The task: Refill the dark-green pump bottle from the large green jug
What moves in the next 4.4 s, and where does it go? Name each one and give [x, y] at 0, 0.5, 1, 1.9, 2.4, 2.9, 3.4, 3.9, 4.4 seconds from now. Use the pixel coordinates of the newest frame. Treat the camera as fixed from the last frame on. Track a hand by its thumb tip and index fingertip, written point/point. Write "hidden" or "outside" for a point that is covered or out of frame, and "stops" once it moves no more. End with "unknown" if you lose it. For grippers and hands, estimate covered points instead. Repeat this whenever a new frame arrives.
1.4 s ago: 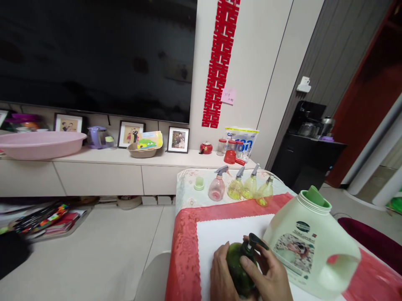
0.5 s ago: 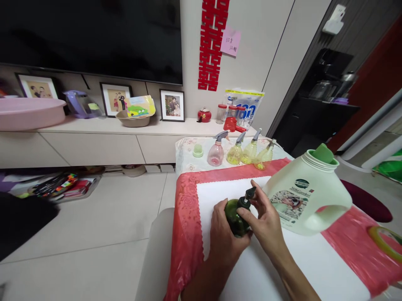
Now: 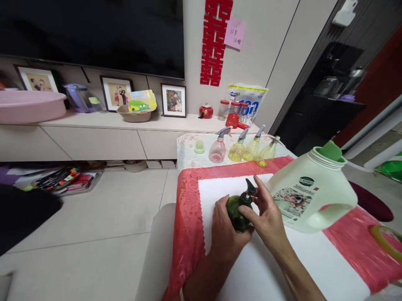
dark pump head with tube: [247, 194] [245, 195] [247, 195] [271, 161] [225, 173] [218, 187] stops
right hand: [241, 204]/[255, 177] [247, 200]/[251, 175] [240, 203]/[250, 177] [272, 168]/[278, 138] [220, 177]/[219, 171] [215, 181]/[216, 178] [388, 206]/[392, 197] [328, 208]/[328, 195] [329, 192]/[328, 195]

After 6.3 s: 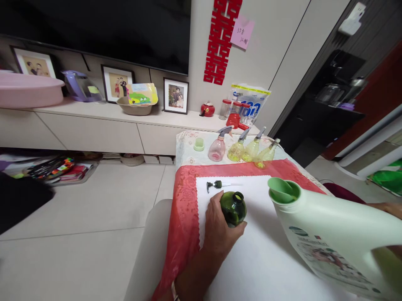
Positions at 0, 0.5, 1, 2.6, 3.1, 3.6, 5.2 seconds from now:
dark-green round bottle: [233, 208] [226, 204] stops
left hand: [240, 222]/[223, 193] [233, 214]/[215, 190] [230, 211]/[216, 191] [231, 214]/[217, 191] stops

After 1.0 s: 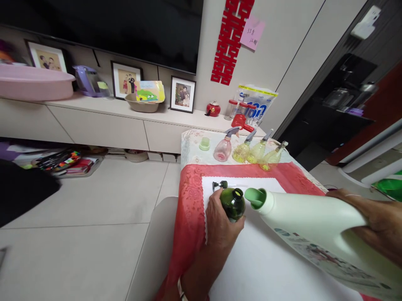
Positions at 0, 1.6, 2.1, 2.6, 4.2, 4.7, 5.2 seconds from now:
large light-green detergent jug: [323, 230] hidden hidden hidden hidden [319, 217] [320, 217]

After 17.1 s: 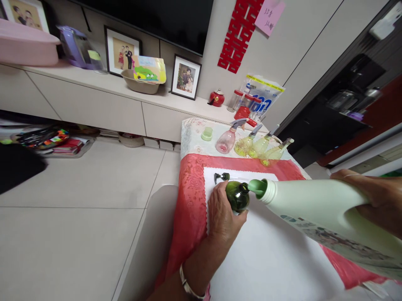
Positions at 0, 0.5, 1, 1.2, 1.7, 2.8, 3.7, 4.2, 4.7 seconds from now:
large light-green detergent jug: hidden [324, 218] [325, 198] [319, 184] [292, 187] [292, 191] hidden hidden hidden
left hand: [241, 209]/[229, 183] [240, 207]/[229, 182] [242, 212]/[228, 183] [244, 213]/[226, 182] [241, 205]/[225, 179] [249, 216]/[231, 183] [244, 212]/[228, 182] stops

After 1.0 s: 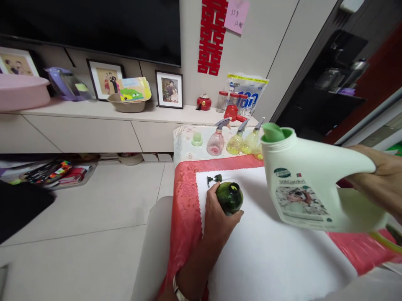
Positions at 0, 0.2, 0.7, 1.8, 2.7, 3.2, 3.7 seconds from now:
large light-green detergent jug: [314, 184] [306, 171] [285, 177] [286, 181] hidden hidden hidden
right hand: [347, 176]/[335, 165] [336, 175]/[332, 167] [303, 172]/[305, 177] [301, 188]/[305, 184] unknown

